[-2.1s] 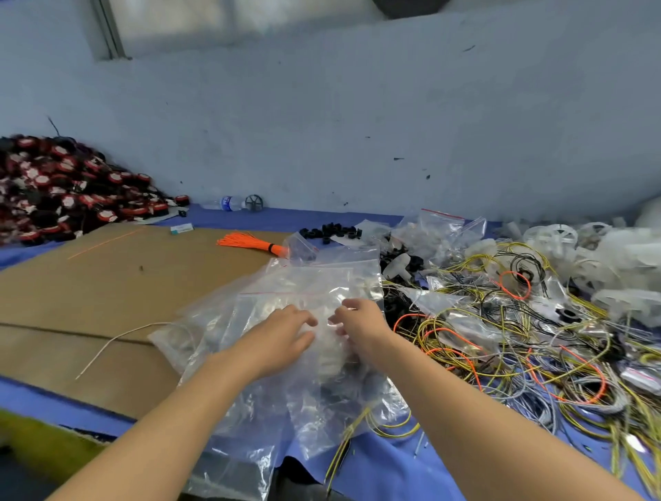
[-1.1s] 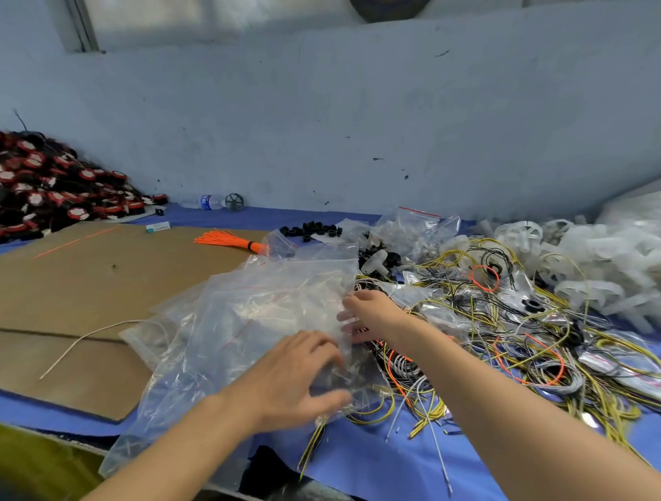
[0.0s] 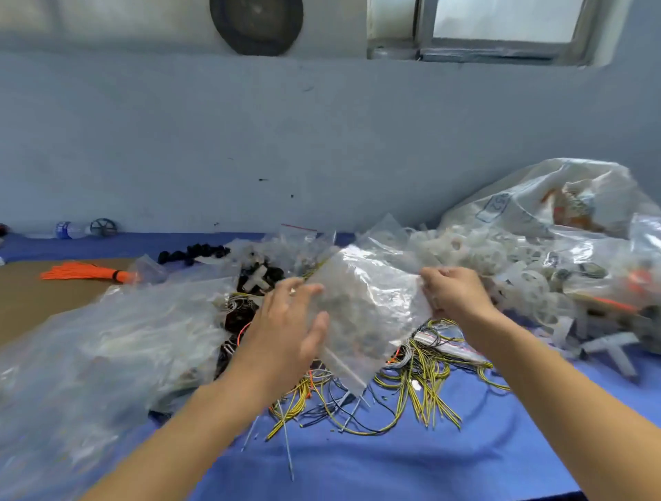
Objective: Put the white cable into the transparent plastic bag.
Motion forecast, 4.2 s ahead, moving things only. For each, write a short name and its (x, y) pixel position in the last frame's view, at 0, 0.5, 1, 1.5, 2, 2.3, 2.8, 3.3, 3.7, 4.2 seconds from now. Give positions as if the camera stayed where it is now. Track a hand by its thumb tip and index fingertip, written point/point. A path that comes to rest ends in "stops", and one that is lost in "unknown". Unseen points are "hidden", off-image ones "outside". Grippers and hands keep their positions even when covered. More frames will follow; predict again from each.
transparent zip bag: (367, 310) (398, 378) (402, 375) (405, 374) (400, 375) (402, 376) (402, 379) (428, 376) (436, 376) (467, 333)
left hand: (325, 315)/(323, 288) (326, 340)/(335, 345) (308, 374)/(326, 367) (326, 375)/(335, 369) (324, 374)/(342, 376) (326, 376)/(343, 376) (339, 370)/(348, 381) (370, 371)/(384, 383) (312, 352)/(322, 354) (384, 339)/(389, 340)
right hand: (423, 273)/(424, 289) (360, 360)/(358, 351) (320, 398)/(334, 379) (337, 380)/(341, 385) (339, 391)/(350, 396) (341, 384)/(352, 393) (346, 368)/(358, 373) (366, 366)/(384, 373) (376, 357)/(391, 365) (462, 299)/(467, 310)

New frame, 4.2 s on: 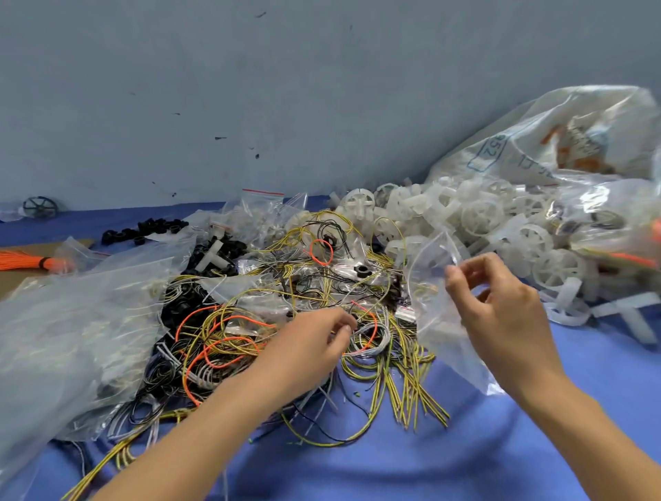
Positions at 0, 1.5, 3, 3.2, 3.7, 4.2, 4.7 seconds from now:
transparent zip bag: (454, 315) (469, 328) (388, 339) (397, 327) (413, 329) (389, 325) (426, 337)
coiled white cable: (367, 337) (302, 323) hidden hidden (418, 335) stops
looped yellow cable: (500, 360) (500, 360) (500, 360) (500, 360) (500, 360) (520, 374) (519, 250)
left hand: (352, 324)/(360, 324) (278, 308)/(295, 308) unknown
right hand: (448, 269)/(454, 283) (432, 315)/(430, 295) (325, 345)/(312, 326) (334, 331)/(317, 309) (346, 309)/(332, 295) (352, 319)/(336, 306) (342, 336)/(328, 322)

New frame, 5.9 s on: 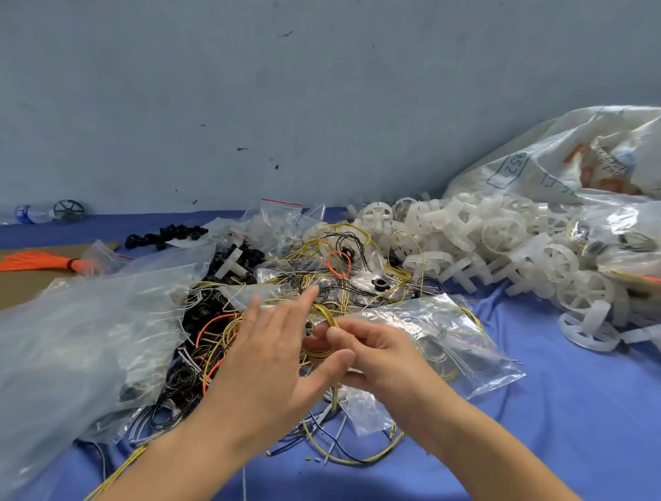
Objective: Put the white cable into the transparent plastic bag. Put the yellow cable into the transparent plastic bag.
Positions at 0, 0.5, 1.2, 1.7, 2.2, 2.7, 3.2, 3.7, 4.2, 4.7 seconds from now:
transparent zip bag: (429, 351) (429, 351) (429, 351) (429, 351) (428, 348) (443, 347) (449, 359) (413, 361) (408, 364) (407, 365)
looped yellow cable: (322, 329) (324, 331) (342, 330) (309, 344) (341, 361) (448, 344) (498, 378) (464, 377) stops
left hand: (350, 352)/(317, 280) (331, 369)/(323, 313) (322, 359)/(331, 365) (290, 368)/(296, 397) (334, 373)/(331, 404) (423, 351)/(434, 357) (363, 306)/(369, 279) (274, 350)/(297, 352) (195, 338)/(214, 330) (197, 342)/(207, 332)
right hand: (327, 330)/(310, 335) (337, 326)/(314, 328) (356, 323)/(338, 328) (325, 368)/(346, 323) (357, 349)/(366, 344) (390, 333)/(387, 328) (372, 351)/(363, 328) (349, 346)/(347, 322) (344, 356)/(335, 341) (343, 377)/(339, 374)

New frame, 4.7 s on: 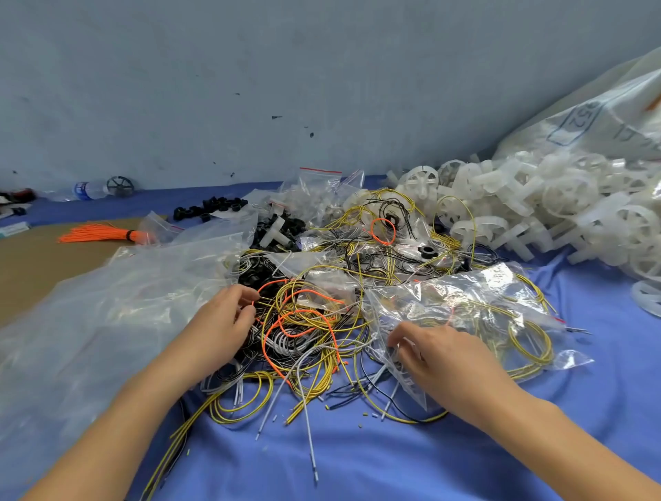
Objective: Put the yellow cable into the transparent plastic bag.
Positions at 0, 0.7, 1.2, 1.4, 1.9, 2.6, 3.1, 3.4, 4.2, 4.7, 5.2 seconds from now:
transparent zip bag: (465, 331) (464, 328) (463, 326) (465, 328) (472, 335) (472, 335) (472, 335) (472, 335) (472, 335) (472, 335) (489, 338)
looped black cable: hidden hidden (230, 335) (210, 288) (305, 307) (360, 308) (360, 316) (357, 312) (368, 305) (354, 321) (402, 343)
left hand: (252, 304)/(260, 296) (253, 338)/(245, 338) (244, 327)/(238, 323) (216, 274)/(218, 277) (299, 297)/(313, 296) (356, 321)/(376, 346) (343, 342)/(330, 367) (337, 334)/(329, 366) (357, 338)/(351, 368) (340, 338)/(350, 363) (402, 350)/(401, 382)
right hand: (397, 341)/(392, 338) (397, 341)/(391, 340) (397, 342)/(391, 340) (396, 341)/(391, 339) (369, 296)/(348, 289) (368, 311)/(354, 314) (374, 316)/(361, 318) (378, 300)/(364, 310) (368, 329)/(359, 343) (376, 348)/(389, 300) (411, 332)/(405, 321)

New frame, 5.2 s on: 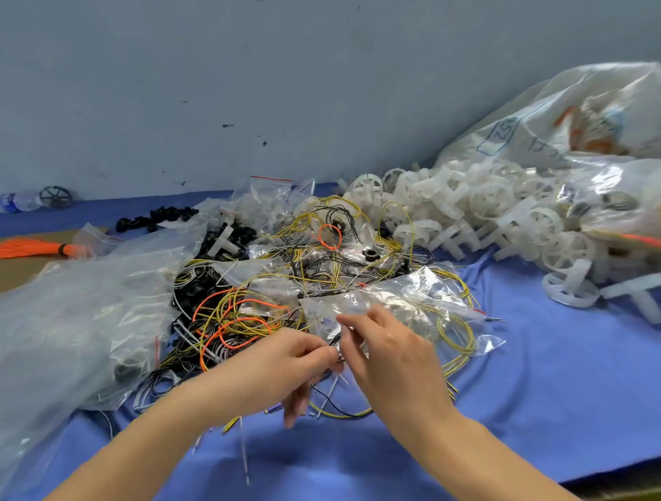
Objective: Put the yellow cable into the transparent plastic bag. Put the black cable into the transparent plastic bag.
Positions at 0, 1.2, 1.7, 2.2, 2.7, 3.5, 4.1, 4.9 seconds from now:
transparent zip bag: (403, 331) (438, 323) (434, 332) (411, 338) (411, 341) (414, 341) (408, 340) (423, 337)
looped black cable: (337, 342) hidden (470, 341) stops
small black plastic knob: (371, 254) (371, 254) (371, 254) (371, 254) (371, 254) (371, 254) (366, 236) hidden
right hand: (340, 331)/(336, 321) (365, 300)/(351, 284) (353, 312)/(342, 302) (328, 335)/(344, 354) (333, 316)/(362, 350) (339, 330)/(348, 327) (365, 321)/(366, 313) (355, 309)/(366, 310)

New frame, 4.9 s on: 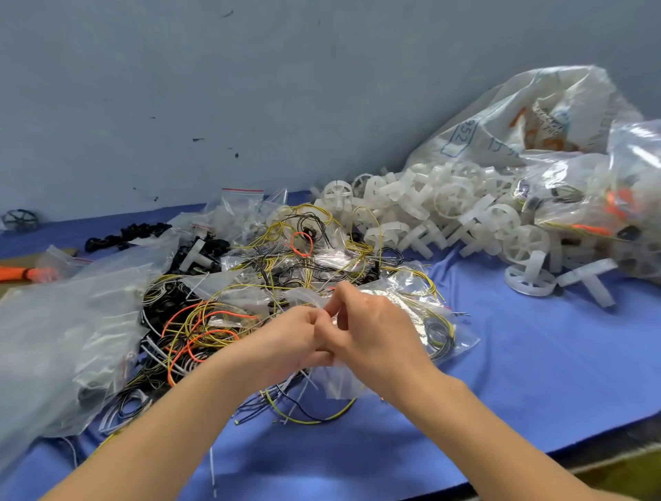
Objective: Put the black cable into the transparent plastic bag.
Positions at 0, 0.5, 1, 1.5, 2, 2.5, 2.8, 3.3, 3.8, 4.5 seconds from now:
transparent zip bag: (387, 336) (379, 344) (359, 343) (369, 347) (359, 355) (359, 355) (359, 355) (359, 355) (359, 355) (372, 346)
white plastic wheel: (385, 236) (385, 236) (385, 236) (385, 236) (385, 236) (385, 236) (385, 236) (386, 227) (351, 205) (243, 318)
left hand: (335, 344)/(346, 349) (346, 365)/(358, 341) (290, 294)/(322, 312) (343, 275)/(344, 291) (436, 314)/(435, 312) (396, 251)/(396, 248) (388, 254)/(383, 252) (383, 249)/(389, 260) (359, 221)/(372, 228) (214, 302)/(219, 319)
right hand: (317, 313)/(329, 314) (313, 307)/(316, 310) (393, 249)/(380, 248) (419, 230)/(410, 230) (412, 255)/(407, 253) (421, 249)/(412, 249) (414, 243)/(408, 243) (413, 236)/(408, 235) (359, 228)/(368, 193) (298, 328)/(260, 336)

